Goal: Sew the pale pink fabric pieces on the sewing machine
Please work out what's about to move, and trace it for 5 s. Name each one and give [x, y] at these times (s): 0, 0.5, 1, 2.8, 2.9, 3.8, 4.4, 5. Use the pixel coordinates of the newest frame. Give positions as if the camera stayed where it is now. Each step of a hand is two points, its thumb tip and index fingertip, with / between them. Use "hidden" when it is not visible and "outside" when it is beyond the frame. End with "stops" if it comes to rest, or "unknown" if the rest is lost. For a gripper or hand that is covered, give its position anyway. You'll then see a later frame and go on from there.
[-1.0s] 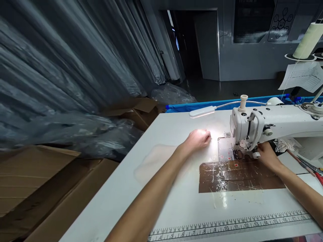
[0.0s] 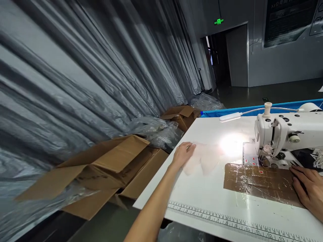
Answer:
sheer pale pink fabric piece: [198, 158] [198, 157] [247, 188] [255, 184] [255, 185] [258, 179] [252, 174] [253, 175]
left hand: [194, 145]/[194, 145] [192, 145]/[193, 145] [245, 184]/[250, 186] unknown
right hand: [294, 179]/[288, 171] [292, 176]/[288, 169] [269, 202]/[259, 176] [262, 174]/[262, 176] [263, 179]/[261, 175] [257, 174]/[263, 175] [263, 176]/[255, 168] [270, 179]/[258, 176]

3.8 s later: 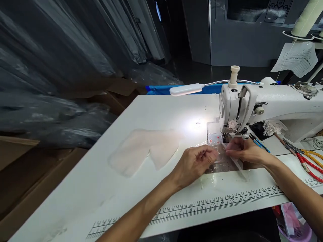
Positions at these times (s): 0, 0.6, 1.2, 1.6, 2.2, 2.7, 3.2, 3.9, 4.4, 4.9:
sheer pale pink fabric piece: [222, 159] [216, 155] stops
left hand: [217, 152]/[218, 158] [214, 154]/[211, 143] [216, 153]/[210, 144] [217, 155]/[210, 143] [214, 151]/[209, 142] [213, 149]/[208, 142] [213, 149]/[207, 141] stops
right hand: [222, 153]/[227, 153] [227, 153]/[219, 148] [233, 155]/[222, 154] [231, 156]/[222, 153] [230, 152]/[222, 147] [232, 153]/[221, 151] [234, 151]/[223, 147] [235, 150]/[225, 148] [235, 148]/[224, 146] [235, 151]/[224, 148]

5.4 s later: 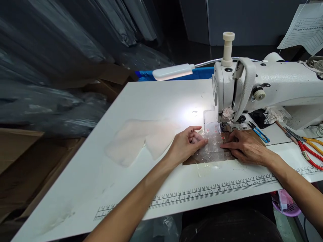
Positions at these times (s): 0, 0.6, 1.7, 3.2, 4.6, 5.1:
sheer pale pink fabric piece: [213, 144] [215, 144] [216, 143] [220, 142] [216, 134] [220, 136]
left hand: [208, 140]/[202, 129] [217, 138]/[217, 133] [218, 137]/[220, 129] [218, 145]/[222, 142] [210, 125]/[213, 120] [219, 145]/[220, 145]
right hand: [230, 148]/[220, 147] [231, 148]/[220, 147] [229, 144]/[220, 142] [230, 144]/[221, 141] [236, 135]/[227, 130] [236, 134]/[227, 132]

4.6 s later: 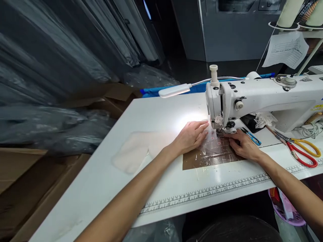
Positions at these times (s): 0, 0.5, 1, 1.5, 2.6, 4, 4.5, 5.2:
sheer pale pink fabric piece: [212, 140] [215, 141] [215, 144] [216, 143] [216, 142] [213, 136] [211, 134] [207, 127]
left hand: [206, 132]/[210, 128] [215, 149]/[216, 150] [216, 151]/[218, 149] [214, 148]/[217, 150] [216, 150]/[216, 152] [215, 155]/[218, 152] [214, 153]/[218, 145] [214, 149]/[218, 139]
right hand: [230, 140]/[222, 136] [230, 139]/[222, 137] [225, 143]/[218, 139] [226, 143]/[217, 139] [226, 141]/[218, 139] [223, 145]/[216, 141] [223, 144]/[216, 141] [225, 139]/[222, 142]

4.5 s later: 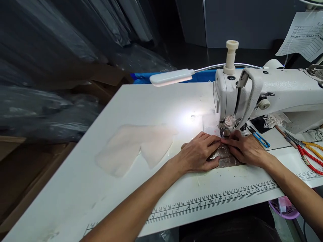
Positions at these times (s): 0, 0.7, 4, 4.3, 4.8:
sheer pale pink fabric piece: [215, 133] [211, 125] [210, 120] [208, 125] [205, 135]
left hand: [219, 155]/[223, 146] [219, 150]/[222, 138] [205, 118]/[210, 118] [205, 125]/[204, 124] [201, 133]/[204, 118]
right hand: [228, 145]/[220, 141] [232, 140]/[228, 143] [252, 113]/[245, 121] [271, 137]/[262, 133] [261, 140]/[259, 144]

